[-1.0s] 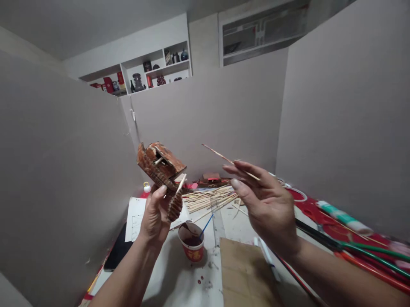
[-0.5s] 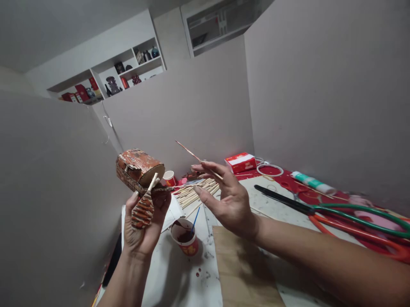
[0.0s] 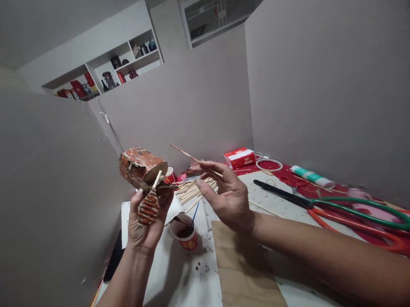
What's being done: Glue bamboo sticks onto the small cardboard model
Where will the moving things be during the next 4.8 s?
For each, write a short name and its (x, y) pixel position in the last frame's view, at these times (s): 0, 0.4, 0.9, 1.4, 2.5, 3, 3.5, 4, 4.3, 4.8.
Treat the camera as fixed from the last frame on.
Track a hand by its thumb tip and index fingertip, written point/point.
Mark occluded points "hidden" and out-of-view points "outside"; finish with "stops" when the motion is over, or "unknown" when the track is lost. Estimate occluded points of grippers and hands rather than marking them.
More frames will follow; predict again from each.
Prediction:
small brown cardboard model: (143, 171) (139, 172) (149, 174) (153, 175) (156, 180) (174, 169) (181, 176) (203, 162) (195, 162) (180, 171)
glue-stained bamboo stick: (196, 159) (194, 162) (193, 165) (193, 164) (202, 165) (219, 152) (198, 150) (209, 133) (204, 126) (194, 114)
left hand: (142, 186)/(149, 175) (136, 186)/(145, 176) (149, 189)/(156, 179) (153, 189)/(159, 178) (148, 203)/(168, 193) (123, 202)/(159, 194) (141, 187)/(160, 196) (159, 187)/(160, 190) (165, 191)/(161, 187) (164, 246)/(164, 245)
right hand: (197, 182)/(200, 163) (196, 184)/(199, 166) (195, 189)/(198, 170) (192, 192)/(197, 171) (205, 196)/(211, 174) (219, 187)/(233, 161) (203, 166)/(208, 150) (214, 146)/(217, 132) (211, 140)/(215, 123) (201, 134)/(204, 109)

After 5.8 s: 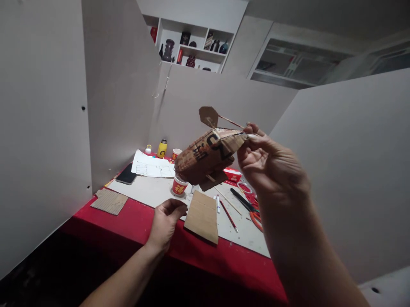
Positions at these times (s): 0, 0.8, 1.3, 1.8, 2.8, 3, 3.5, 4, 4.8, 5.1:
small brown cardboard model: (206, 158) (213, 158) (212, 160) (221, 152) (229, 152) (228, 150) (203, 153) (180, 143) (179, 146) (182, 143)
glue-stained bamboo stick: (242, 127) (241, 137) (241, 138) (246, 141) (252, 142) (253, 144) (283, 166) (208, 168) (208, 169) (210, 171)
left hand: (188, 205)/(185, 207) (194, 204)/(191, 205) (197, 202)/(193, 203) (232, 170)/(231, 174) (224, 155)/(230, 160) (222, 155)/(226, 159) (187, 153)/(186, 158) (169, 146)/(163, 149) (167, 149)/(168, 153) (176, 146)/(173, 152)
right hand: (243, 137)/(251, 128) (243, 146)/(254, 139) (240, 147)/(252, 141) (240, 147)/(251, 141) (243, 152)/(254, 147) (240, 153)/(252, 147) (295, 176)/(286, 169) (205, 166)/(201, 169) (207, 163)/(206, 170) (212, 166)/(212, 172)

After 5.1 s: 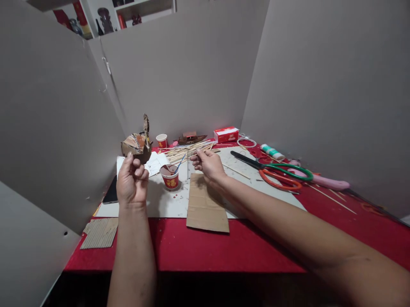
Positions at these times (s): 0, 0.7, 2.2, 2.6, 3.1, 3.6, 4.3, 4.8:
small brown cardboard model: (137, 146) (136, 152) (142, 155) (139, 154) (144, 152) (145, 152) (145, 156) (141, 156)
glue-stained bamboo stick: (193, 154) (195, 153) (183, 157) (181, 159) (181, 154) (182, 154) (179, 160) (176, 162)
left hand: (133, 151)/(130, 162) (147, 157)/(142, 166) (158, 165)/(155, 171) (159, 166)/(156, 173) (164, 170)/(161, 176) (165, 170)/(161, 177) (157, 165)/(152, 170) (153, 164)/(149, 169)
right hand: (193, 147)/(195, 154) (195, 146)/(196, 153) (182, 158)/(183, 159) (182, 159)/(182, 161) (183, 155)/(182, 157) (183, 155)/(182, 157) (181, 160)/(178, 162) (180, 164)/(176, 165)

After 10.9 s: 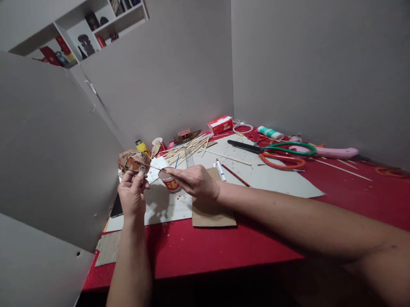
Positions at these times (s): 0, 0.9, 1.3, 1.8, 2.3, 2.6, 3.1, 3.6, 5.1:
small brown cardboard model: (133, 162) (120, 161) (125, 160) (130, 159) (134, 159) (134, 159) (136, 161) (140, 163) (143, 162)
glue-stained bamboo stick: (161, 170) (179, 144) (174, 159) (174, 166) (176, 165) (179, 158) (188, 151) (192, 151) (176, 162)
left hand: (144, 171)/(140, 176) (138, 171)/(132, 173) (134, 173)/(127, 171) (136, 173)/(128, 174) (142, 173)/(135, 171) (144, 172)/(139, 172) (147, 172)/(141, 174) (150, 172)/(146, 175) (152, 172)/(147, 174)
right hand: (175, 179)/(163, 171) (185, 140)/(179, 142) (173, 157)/(169, 162) (170, 162)/(175, 171) (173, 159)/(178, 168) (179, 152)/(181, 162) (189, 143)/(189, 151) (194, 145)/(195, 148) (181, 159)/(180, 162)

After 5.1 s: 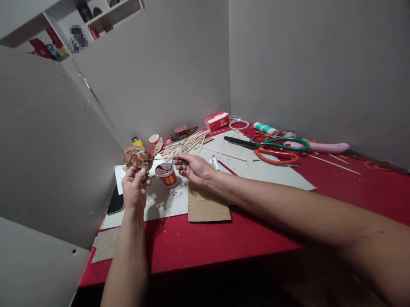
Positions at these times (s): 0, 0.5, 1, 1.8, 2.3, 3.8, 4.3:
small brown cardboard model: (138, 159) (138, 157) (134, 156) (131, 157) (130, 157) (129, 159) (131, 160)
glue-stained bamboo stick: (172, 159) (171, 153) (164, 159) (164, 162) (160, 166) (157, 170) (158, 166)
right hand: (177, 156)/(175, 158) (179, 149)/(175, 152) (168, 157)/(171, 162) (168, 165)/(170, 169) (169, 172)/(164, 173) (167, 177)/(158, 173) (171, 174)/(161, 170)

